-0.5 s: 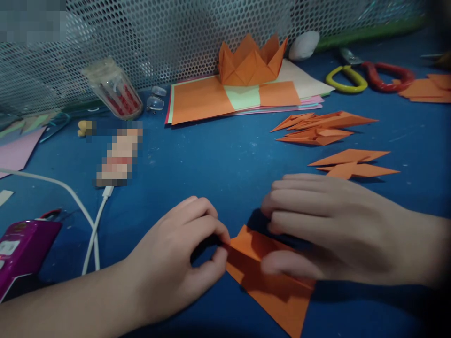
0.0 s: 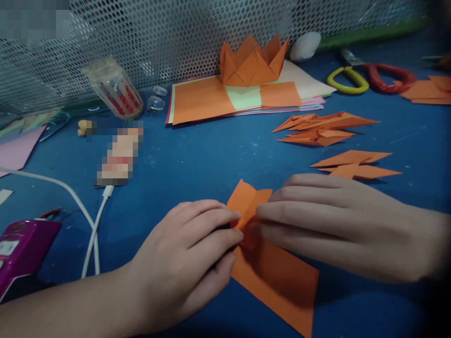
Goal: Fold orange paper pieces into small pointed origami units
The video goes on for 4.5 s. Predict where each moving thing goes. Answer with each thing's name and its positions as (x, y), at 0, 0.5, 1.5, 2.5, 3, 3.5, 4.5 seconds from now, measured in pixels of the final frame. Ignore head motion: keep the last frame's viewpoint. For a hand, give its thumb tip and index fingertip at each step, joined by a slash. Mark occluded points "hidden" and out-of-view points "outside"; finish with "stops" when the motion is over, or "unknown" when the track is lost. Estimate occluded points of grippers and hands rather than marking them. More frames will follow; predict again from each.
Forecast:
partly folded orange paper piece: (250, 214) (242, 211) (241, 211) (242, 209) (242, 206) stops
left hand: (225, 242)/(243, 241) (216, 242)/(237, 236) (227, 251)/(239, 241) (214, 241)/(242, 243) (222, 254)/(238, 242) (215, 257)/(236, 238) (218, 258)/(235, 243)
right hand: (288, 233)/(272, 250) (257, 226)/(254, 233) (245, 217)/(255, 231) (255, 215)/(250, 224) (263, 224)/(254, 233) (254, 224)/(251, 232) (264, 220)/(248, 228)

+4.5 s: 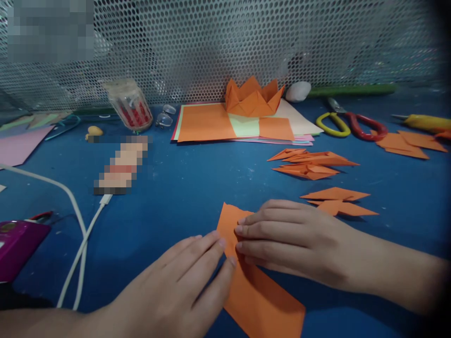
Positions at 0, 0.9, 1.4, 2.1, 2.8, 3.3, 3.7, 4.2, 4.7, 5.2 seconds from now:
partly folded orange paper piece: (236, 228) (244, 239) (243, 241) (242, 241) (242, 242) (242, 243) (245, 242) (247, 242) (246, 244) (249, 246)
left hand: (212, 281)/(228, 267) (212, 285)/(231, 266) (222, 282)/(231, 278) (217, 282)/(227, 279) (218, 271)/(227, 268) (220, 269)/(221, 267) (215, 281)/(218, 286) (224, 276)/(221, 284) (217, 279)/(219, 281) (217, 279)/(236, 263)
right hand: (258, 247)/(242, 252) (247, 248)/(248, 266) (239, 257)/(240, 267) (245, 260)/(240, 277) (238, 241)/(245, 263) (241, 241)/(250, 264) (239, 237)/(263, 259) (251, 239)/(267, 259) (264, 239)/(266, 257) (263, 243)/(226, 236)

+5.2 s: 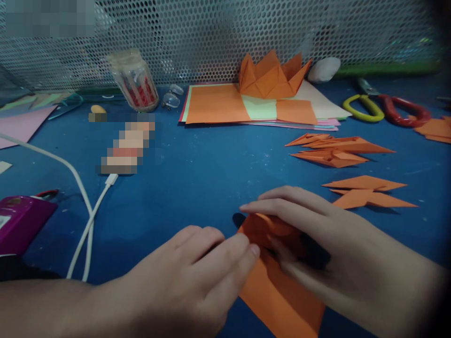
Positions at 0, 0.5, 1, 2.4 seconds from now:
partly folded orange paper piece: (268, 232) (274, 233) (274, 233) (276, 251)
left hand: (232, 264)/(249, 248) (237, 283)/(256, 256) (224, 270)/(257, 255) (227, 277)/(257, 260)
right hand: (283, 229)/(241, 220) (282, 229)/(244, 227) (276, 229)/(242, 221) (275, 226)/(242, 231)

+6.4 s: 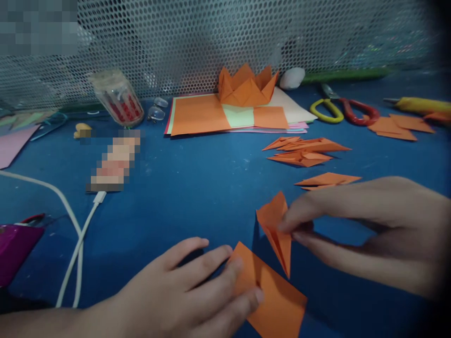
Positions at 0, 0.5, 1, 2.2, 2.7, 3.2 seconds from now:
partly folded orange paper piece: (276, 228) (289, 237) (295, 252) (317, 275) (310, 268) (309, 266)
left hand: (230, 299)/(250, 290) (251, 337)/(243, 288) outside/(311, 320) outside/(348, 326) outside/(353, 324) outside/(349, 322)
right hand: (291, 222)/(282, 234) (298, 246)/(286, 209) (310, 268)/(284, 229) (375, 280)/(325, 277) (322, 246)/(330, 257) (324, 244)/(299, 234)

